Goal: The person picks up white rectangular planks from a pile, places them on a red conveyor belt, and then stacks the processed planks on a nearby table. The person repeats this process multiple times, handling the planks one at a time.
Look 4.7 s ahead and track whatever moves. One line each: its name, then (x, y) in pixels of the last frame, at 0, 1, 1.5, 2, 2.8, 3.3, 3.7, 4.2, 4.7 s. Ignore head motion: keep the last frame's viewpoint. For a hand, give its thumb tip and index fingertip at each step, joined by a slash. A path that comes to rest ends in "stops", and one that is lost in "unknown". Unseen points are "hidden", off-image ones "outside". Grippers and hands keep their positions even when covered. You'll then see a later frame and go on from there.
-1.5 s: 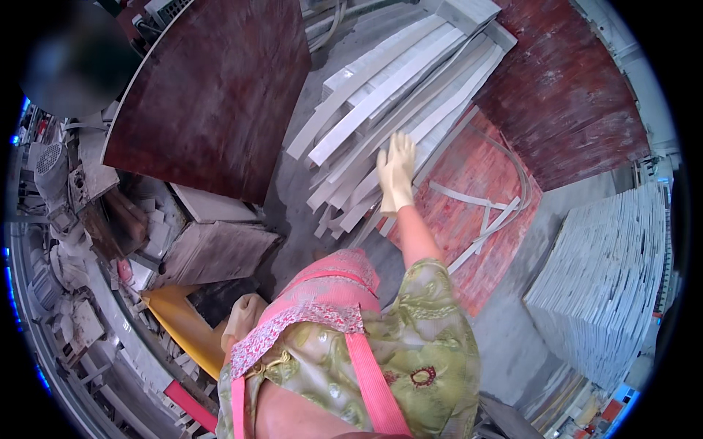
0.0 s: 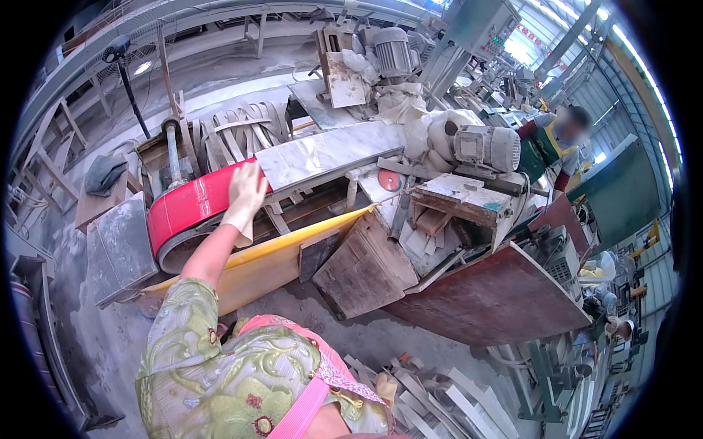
left hand: (263, 180)/(257, 165) (241, 187)/(230, 176) (238, 187)/(229, 177) (240, 188)/(231, 178) (240, 187)/(231, 178) (239, 188)/(230, 178) (235, 186)/(226, 178) stops
right hand: (384, 371)/(377, 373) (371, 360)/(365, 362) (371, 363)/(366, 365) (368, 366)/(364, 365) (364, 367)/(359, 366) (367, 367)/(363, 364) (364, 365)/(359, 364) stops

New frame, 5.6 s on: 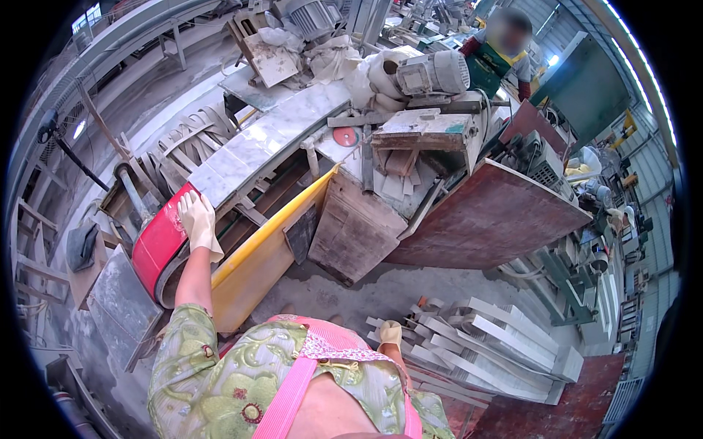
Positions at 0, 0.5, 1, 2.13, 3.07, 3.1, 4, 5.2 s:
stack of white marble tiles: hidden hidden hidden (200, 197) (195, 199) (195, 199) (213, 180) (221, 168)
left hand: (202, 195)/(192, 192) (207, 194)/(195, 186) (209, 196)/(195, 187) (211, 196)/(198, 184) (193, 195)/(201, 206) (191, 197)/(198, 207) (215, 174)/(206, 186) (228, 160)/(213, 169)
right hand: (386, 323)/(382, 323) (385, 324)/(381, 323) (387, 323)/(383, 323) (388, 254)/(381, 254) (230, 200)/(243, 173) (229, 201)/(242, 173) (229, 182)/(241, 159) (257, 150)/(263, 145)

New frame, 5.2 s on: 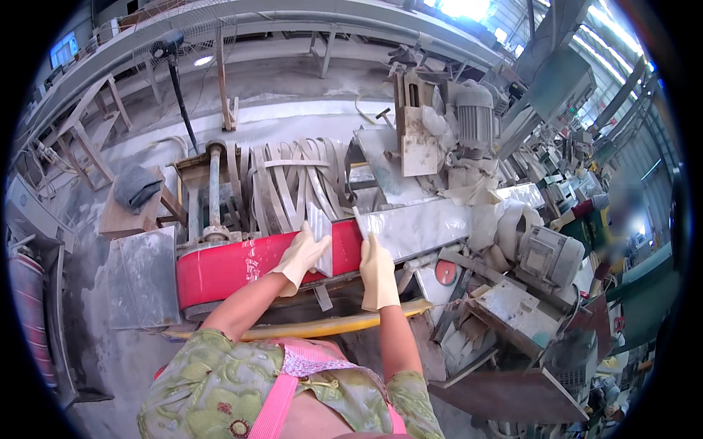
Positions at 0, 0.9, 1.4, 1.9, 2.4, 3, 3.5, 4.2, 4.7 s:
stack of white marble tiles: (320, 236) (352, 230) (349, 232) stops
left hand: (333, 237)/(310, 228) (362, 236)/(339, 228) (363, 236)/(333, 205) (362, 234)/(330, 204) (360, 239)/(327, 206) (359, 239)/(324, 206) (354, 244)/(321, 209) (358, 234)/(325, 206) (347, 254)/(343, 207)
right hand: (365, 243)/(372, 238) (387, 239)/(389, 238) (385, 244)/(404, 230) (394, 238)/(381, 244) (403, 241)/(424, 227) (369, 243)/(360, 247) (420, 237)/(438, 227) (355, 252)/(350, 253) (321, 262)/(328, 252)

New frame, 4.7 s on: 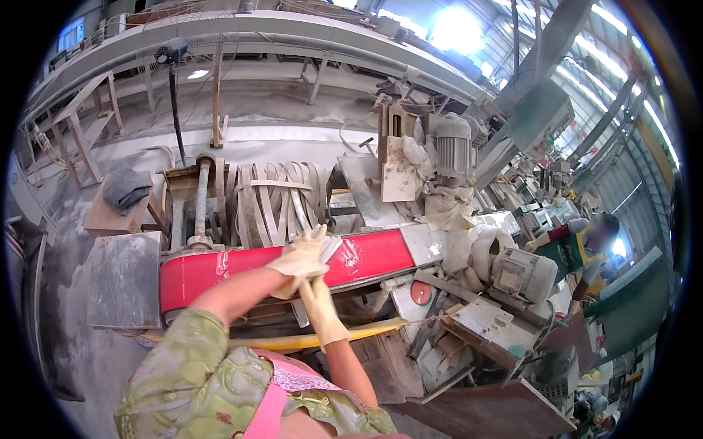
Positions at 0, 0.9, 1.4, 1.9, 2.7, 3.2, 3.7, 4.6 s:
stack of white marble tiles: (322, 254) (280, 268) (270, 269) (275, 271) (283, 267) (271, 249) (314, 371) outside
left hand: (324, 271)/(321, 227) (266, 267)/(246, 241) (256, 266)/(243, 235) (266, 292)/(272, 252) (275, 286)/(279, 255) (263, 262)/(277, 225) (309, 386)/(331, 357) outside
right hand: (299, 276)/(306, 269) (316, 259)/(310, 251) (300, 261)/(302, 250) (293, 261)/(296, 249) (301, 261)/(310, 252) (322, 417)/(331, 412) outside outside

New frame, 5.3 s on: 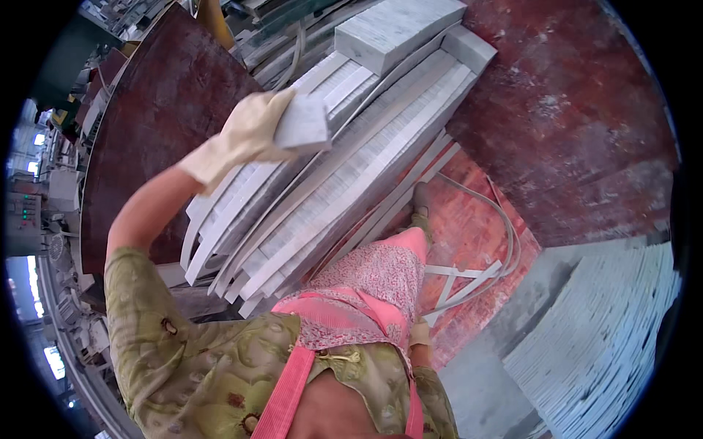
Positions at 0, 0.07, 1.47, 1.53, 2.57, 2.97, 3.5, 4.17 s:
stack of white marble tiles: (301, 122) (317, 107) (356, 59) (357, 60) (340, 56) (345, 50) (345, 51) (341, 57)
left hand: (292, 153)/(294, 97) (302, 130)/(312, 75) (332, 77)/(375, 38) (330, 72)/(375, 39) (312, 48)/(323, 37) (325, 47)/(334, 39) (327, 36)/(333, 40) (315, 34)/(322, 44)
right hand: (409, 318)/(409, 321) (414, 312)/(412, 315) (457, 275)/(453, 275) (473, 259)/(470, 257) (366, 75)/(401, 73) (352, 65)/(389, 71) (367, 61)/(394, 56) (394, 71)/(405, 62)

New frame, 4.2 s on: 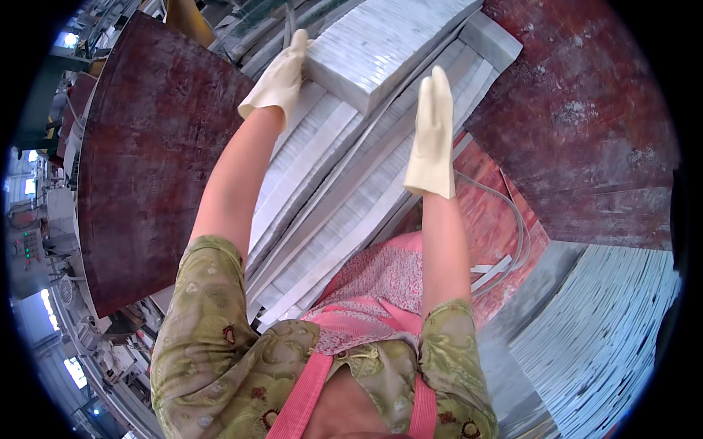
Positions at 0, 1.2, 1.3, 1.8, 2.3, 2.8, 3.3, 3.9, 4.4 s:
left hand: (305, 35)/(315, 43) (316, 70)/(291, 39) (297, 103)/(292, 68) (294, 346)/(302, 339) (304, 368)/(294, 364) (332, 372)/(325, 370) (300, 357)/(300, 353) (268, 381)/(270, 377) (198, 399)/(190, 401)
right hand: (413, 93)/(423, 71) (373, 98)/(391, 86) (455, 146)/(463, 132) (426, 330)/(429, 330) (425, 336)/(428, 335) (418, 336)/(416, 337) (418, 336)/(419, 334) (368, 324)/(370, 328) (308, 350)/(310, 349)

